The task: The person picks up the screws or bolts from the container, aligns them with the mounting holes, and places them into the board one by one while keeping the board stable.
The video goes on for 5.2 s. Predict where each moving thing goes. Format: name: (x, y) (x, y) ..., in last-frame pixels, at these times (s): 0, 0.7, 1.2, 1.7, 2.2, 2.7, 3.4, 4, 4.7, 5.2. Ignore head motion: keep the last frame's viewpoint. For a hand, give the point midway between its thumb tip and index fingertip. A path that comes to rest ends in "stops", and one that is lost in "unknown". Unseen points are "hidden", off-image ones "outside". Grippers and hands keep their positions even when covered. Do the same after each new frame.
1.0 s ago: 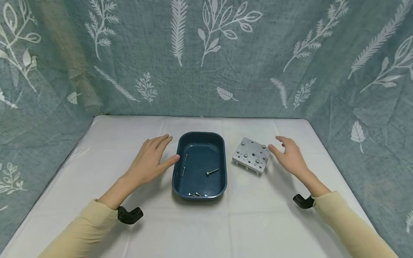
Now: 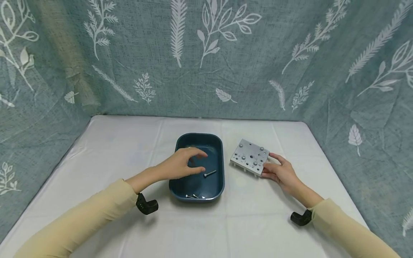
large silver bolt: (210, 173) (210, 173) (211, 173) (210, 173) (208, 175) (207, 172) (236, 154) (249, 153) stops
left hand: (199, 162) (201, 170) (199, 172) (199, 172) (197, 172) (197, 166) (226, 146) (238, 145) stops

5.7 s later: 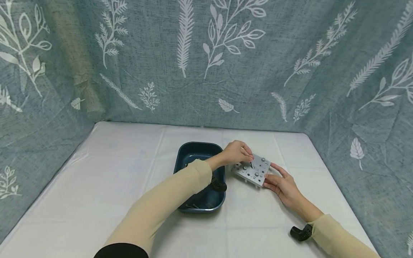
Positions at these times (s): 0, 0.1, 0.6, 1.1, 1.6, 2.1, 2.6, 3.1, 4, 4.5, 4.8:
left hand: (243, 157) (244, 158) (245, 162) (214, 148) (196, 159) (194, 165) (191, 183) (197, 172) (192, 200) (199, 205) (202, 205)

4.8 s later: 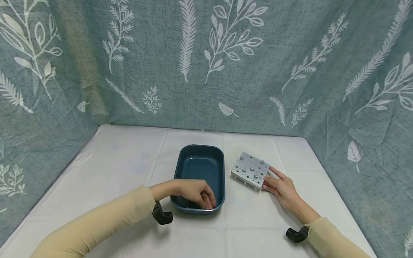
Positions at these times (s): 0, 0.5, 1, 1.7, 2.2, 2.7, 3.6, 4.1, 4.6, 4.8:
short silver screw: hidden hidden hidden (216, 182) (231, 158) (236, 162) (237, 165) stops
left hand: (202, 206) (200, 207) (199, 207) (208, 177) (223, 154) (229, 158) (231, 161) (232, 162) (211, 167) (197, 181)

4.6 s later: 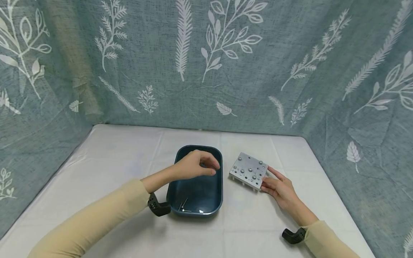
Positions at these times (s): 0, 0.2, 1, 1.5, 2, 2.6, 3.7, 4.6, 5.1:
long thin screw: (184, 204) (184, 204) hidden hidden hidden hidden hidden (241, 164) hidden
left hand: (209, 169) (194, 183) (189, 200) (192, 206) (198, 205) (201, 209) (204, 187) (233, 159) (237, 169)

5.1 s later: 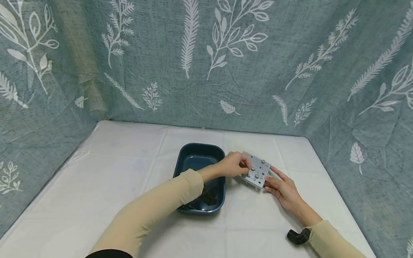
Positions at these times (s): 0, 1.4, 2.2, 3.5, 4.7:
thin silver screw: (192, 208) (192, 208) hidden hidden (237, 163)
left hand: (240, 168) (192, 188) (192, 205) (203, 207) (229, 158)

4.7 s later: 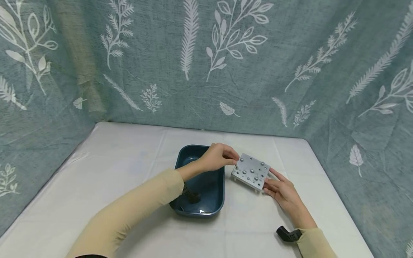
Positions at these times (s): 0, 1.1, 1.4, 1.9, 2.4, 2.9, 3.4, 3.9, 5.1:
left hand: (229, 159) (232, 169) (233, 171) (227, 163) (193, 197) (194, 206) (188, 206) (194, 209) (206, 209)

